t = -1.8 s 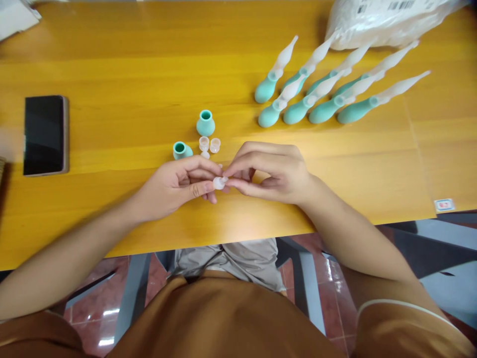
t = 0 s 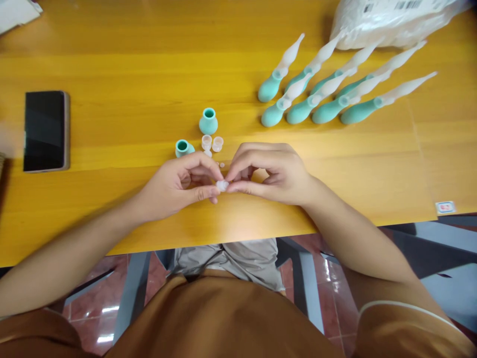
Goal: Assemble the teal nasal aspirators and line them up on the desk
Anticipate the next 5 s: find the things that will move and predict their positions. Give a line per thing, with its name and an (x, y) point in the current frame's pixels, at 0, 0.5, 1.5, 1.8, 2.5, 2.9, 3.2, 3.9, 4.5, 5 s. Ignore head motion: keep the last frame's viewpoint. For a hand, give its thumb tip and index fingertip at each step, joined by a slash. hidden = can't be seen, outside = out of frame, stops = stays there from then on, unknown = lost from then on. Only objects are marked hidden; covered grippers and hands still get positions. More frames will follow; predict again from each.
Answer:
clear plastic chamber: (218, 144) (218, 144) (218, 144) (218, 144) (218, 144) (218, 144) (219, 146) (234, 152) (214, 183) (213, 180)
left hand: (230, 192)/(218, 185) (229, 184)/(215, 176) (228, 186)/(217, 179) (224, 182)/(213, 176) (215, 193)/(213, 195) (216, 192)/(209, 192) (217, 193)/(210, 191) (220, 192)/(225, 177) (219, 189)/(221, 172) (219, 191)/(217, 169)
right hand: (224, 196)/(225, 186) (229, 187)/(225, 176) (228, 190)/(224, 183) (241, 163)/(231, 166) (232, 158)/(225, 154) (229, 156)/(213, 135) (225, 154)/(212, 147) (232, 161)/(229, 141) (226, 163)/(223, 157) (228, 164)/(224, 166)

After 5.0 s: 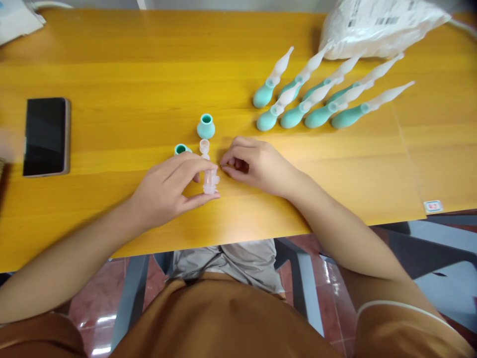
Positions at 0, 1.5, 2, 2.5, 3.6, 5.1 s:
clear plastic chamber: (211, 182) (214, 187) (213, 186) (212, 187) (209, 180) (191, 165)
tiny translucent valve: (221, 167) (221, 185) (220, 182) (219, 182) (214, 175) (195, 163)
left hand: (218, 194)/(215, 172) (230, 204)/(220, 185) (226, 201)/(218, 181) (228, 203)/(219, 182) (222, 196)/(214, 178) (208, 173)/(199, 166)
right hand: (225, 167)/(222, 169) (221, 198)/(216, 186) (221, 195)/(215, 185) (222, 197)/(215, 187) (225, 183)/(221, 176) (219, 177)/(217, 159)

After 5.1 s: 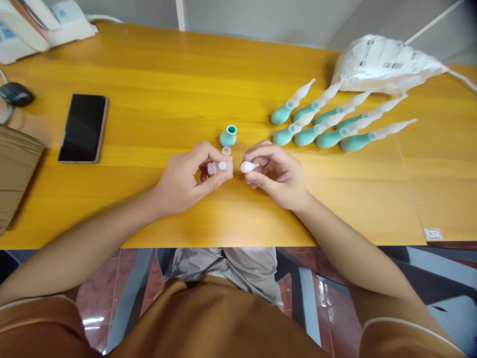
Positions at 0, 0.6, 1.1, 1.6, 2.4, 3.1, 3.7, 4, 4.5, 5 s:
white nozzle tip: (249, 167) (243, 178) (241, 180) (241, 184) (241, 185) (242, 188) (253, 179) (261, 174) (257, 190) (285, 164)
clear plastic chamber: (220, 167) (225, 177) (225, 180) (225, 184) (227, 188) (228, 192) (237, 183) (245, 179) (247, 199) (267, 172)
teal rubber bulb: (207, 157) (207, 157) (207, 157) (207, 157) (207, 157) (207, 157) (207, 157) (207, 157) (206, 158) (215, 167)
tiny translucent valve: (223, 165) (228, 176) (229, 180) (229, 184) hidden hidden hidden hidden hidden hidden
left hand: (233, 176)/(223, 169) (235, 185)/(232, 178) (235, 187)/(230, 183) (236, 188)/(233, 185) (232, 190)/(238, 187) (233, 193)/(239, 190) (244, 199)/(243, 169) (209, 159)/(208, 129) (208, 164)/(206, 159) (216, 172)/(227, 159)
right hand: (242, 181)/(242, 165) (241, 185)/(243, 181) (244, 185)/(246, 188) (245, 188)/(243, 190) (242, 195)/(243, 190) (246, 195)/(246, 191) (258, 182)/(257, 186) (268, 166)/(273, 181) (257, 170)/(271, 191) (301, 142)/(288, 174)

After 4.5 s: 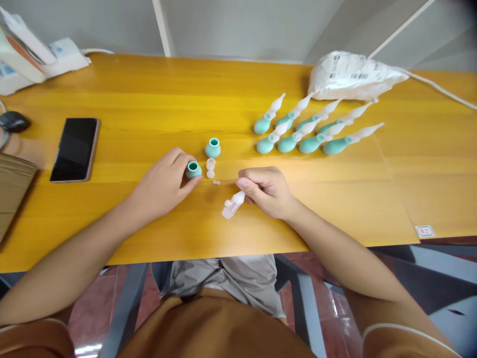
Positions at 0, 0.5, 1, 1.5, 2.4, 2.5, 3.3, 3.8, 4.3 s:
white nozzle tip: (238, 199) (262, 173) (247, 173) (240, 176) (237, 181) (237, 181) (236, 181) stops
clear plastic chamber: (230, 209) (247, 182) (232, 179) (224, 177) (224, 180) (224, 180) stops
teal rubber bulb: (194, 170) (200, 178) (207, 186) (199, 180) (201, 182) stops
left hand: (196, 176)/(194, 171) (201, 184)/(211, 170) (206, 195)/(213, 179) (205, 185)/(209, 171) (208, 185)/(212, 177) stops
right hand: (234, 181)/(254, 199) (270, 153)/(269, 182) (254, 161)/(251, 175) (230, 186)/(224, 175) (231, 189)/(222, 181) (230, 191)/(223, 181) (227, 192)/(223, 184) (227, 192)/(225, 184) (227, 190)/(224, 188)

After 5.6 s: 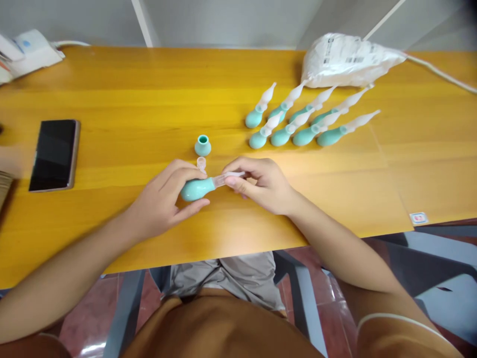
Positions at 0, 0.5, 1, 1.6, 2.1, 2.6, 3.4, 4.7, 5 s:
white nozzle tip: (234, 175) (243, 180) (245, 186) (240, 95) stops
clear plastic chamber: (219, 180) (235, 186) (235, 141) (234, 107) (235, 111) stops
teal rubber bulb: (197, 189) (227, 194) (226, 195) (231, 119) (234, 121) stops
white nozzle tip: hidden hidden hidden (207, 174) (207, 174) (207, 174) (203, 174) (197, 179) (196, 179)
left hand: (207, 199)/(208, 179) (214, 206)/(213, 184) (224, 195)/(224, 191) (235, 96)/(223, 110) (235, 121)/(230, 113) (202, 127)/(194, 123) (202, 172)/(204, 172) (196, 180)/(200, 182) (195, 180)/(199, 182)
right hand: (222, 182)/(223, 186) (218, 191)/(242, 183) (238, 202)/(239, 181) (233, 208)/(232, 213) (223, 204)/(225, 207) (232, 183)/(229, 191) (213, 186)/(211, 183) (219, 189)/(213, 186) (220, 188)/(213, 188)

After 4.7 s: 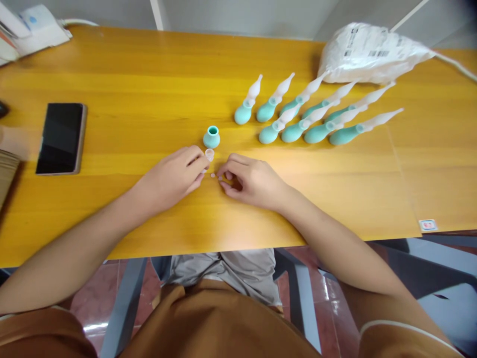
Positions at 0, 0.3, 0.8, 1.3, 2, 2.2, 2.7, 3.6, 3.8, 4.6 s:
white nozzle tip: (204, 170) (203, 171) (214, 182) (224, 184) (224, 186) (223, 184) (221, 183) (220, 183) (219, 181) (190, 160)
tiny translucent valve: (219, 178) (219, 178) (228, 176) (231, 181) hidden hidden hidden hidden hidden hidden
left hand: (202, 172)/(205, 175) (201, 172)/(205, 174) (217, 187)/(217, 182) (229, 190)/(218, 183) (230, 195)/(223, 181) (229, 194)/(223, 179) (229, 195)/(211, 182) (230, 196)/(216, 181) (229, 193)/(220, 179) (201, 167)/(197, 160)
right hand: (224, 182)/(218, 179) (226, 182)/(219, 181) (229, 177)/(227, 178) (227, 186)/(228, 183) (227, 191)/(226, 185) (228, 193)/(224, 185) (226, 197)/(221, 183) (226, 194)/(222, 183) (231, 186)/(226, 183) (229, 172)/(226, 176)

